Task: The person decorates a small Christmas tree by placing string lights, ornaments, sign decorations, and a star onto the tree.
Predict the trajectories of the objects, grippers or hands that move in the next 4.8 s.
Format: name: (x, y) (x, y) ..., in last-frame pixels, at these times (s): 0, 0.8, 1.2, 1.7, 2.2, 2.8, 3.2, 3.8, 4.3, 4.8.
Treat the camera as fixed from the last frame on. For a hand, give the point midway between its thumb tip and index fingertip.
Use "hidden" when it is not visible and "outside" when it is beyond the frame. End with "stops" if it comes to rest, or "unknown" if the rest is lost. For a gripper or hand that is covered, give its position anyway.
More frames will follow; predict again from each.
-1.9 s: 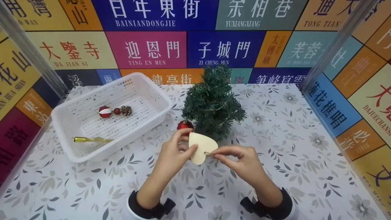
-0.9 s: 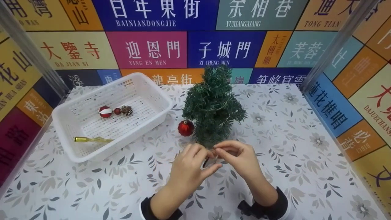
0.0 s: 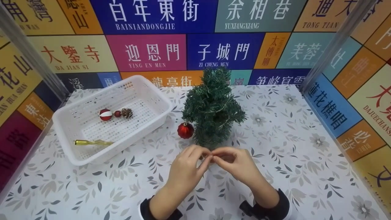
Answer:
wooden heart ornament: hidden (211, 170) (215, 164) (212, 144) (215, 146) (212, 146) (213, 148) (212, 150) (212, 150) (210, 149)
left hand: (215, 153) (211, 150) (214, 144) (213, 126) (212, 119) (210, 117) (210, 120) (211, 123) (211, 122) (200, 139)
right hand: (215, 153) (217, 151) (219, 144) (219, 127) (220, 119) (221, 121) (221, 123) (220, 124) (220, 122) (236, 117)

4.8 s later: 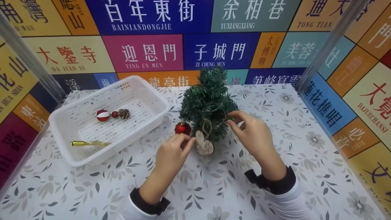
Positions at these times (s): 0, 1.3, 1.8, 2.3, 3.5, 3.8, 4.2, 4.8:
wooden heart ornament: (204, 145) (174, 124) stops
left hand: (197, 138) (207, 156) (208, 154) (205, 150) (199, 149) (198, 150) (179, 150) (143, 97)

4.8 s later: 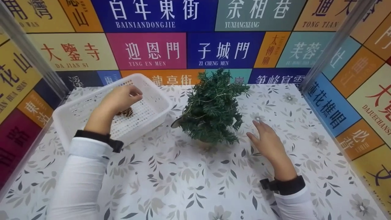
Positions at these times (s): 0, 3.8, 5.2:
pine cone ornament: (127, 112) (129, 107) (190, 144)
left hand: (146, 95) (131, 108) (191, 143)

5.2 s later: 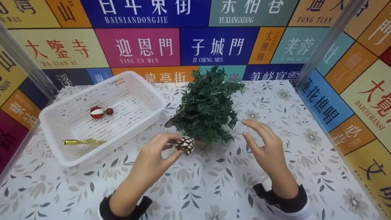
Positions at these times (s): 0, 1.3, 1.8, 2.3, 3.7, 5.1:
pine cone ornament: (185, 145) (211, 179) (210, 176) (211, 165) (210, 161) (208, 152)
left hand: (186, 143) (218, 175) (217, 172) (214, 171) (212, 148) (208, 135)
right hand: (247, 124) (217, 154) (217, 155) (217, 153) (219, 147) (220, 137)

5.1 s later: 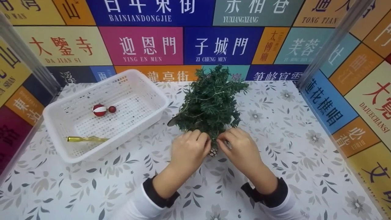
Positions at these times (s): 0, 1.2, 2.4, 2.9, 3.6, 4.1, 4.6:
pine cone ornament: (213, 151) (210, 153) (178, 135) stops
left hand: (211, 135) (209, 139) (199, 146) (205, 149) (201, 150) (197, 147) (196, 147)
right hand: (222, 137) (226, 135) (228, 130) unknown

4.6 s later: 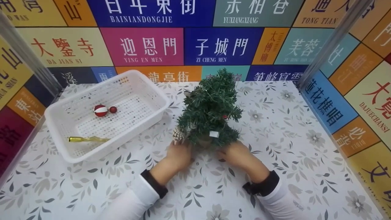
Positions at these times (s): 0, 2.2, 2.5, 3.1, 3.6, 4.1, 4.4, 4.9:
red and white striped ball ornament: (101, 111) hidden hidden hidden (118, 90) (152, 90) (169, 115) (198, 150)
left hand: (197, 147) (110, 106) unknown
right hand: (223, 149) (249, 123) (250, 123) (251, 123) (254, 121) stops

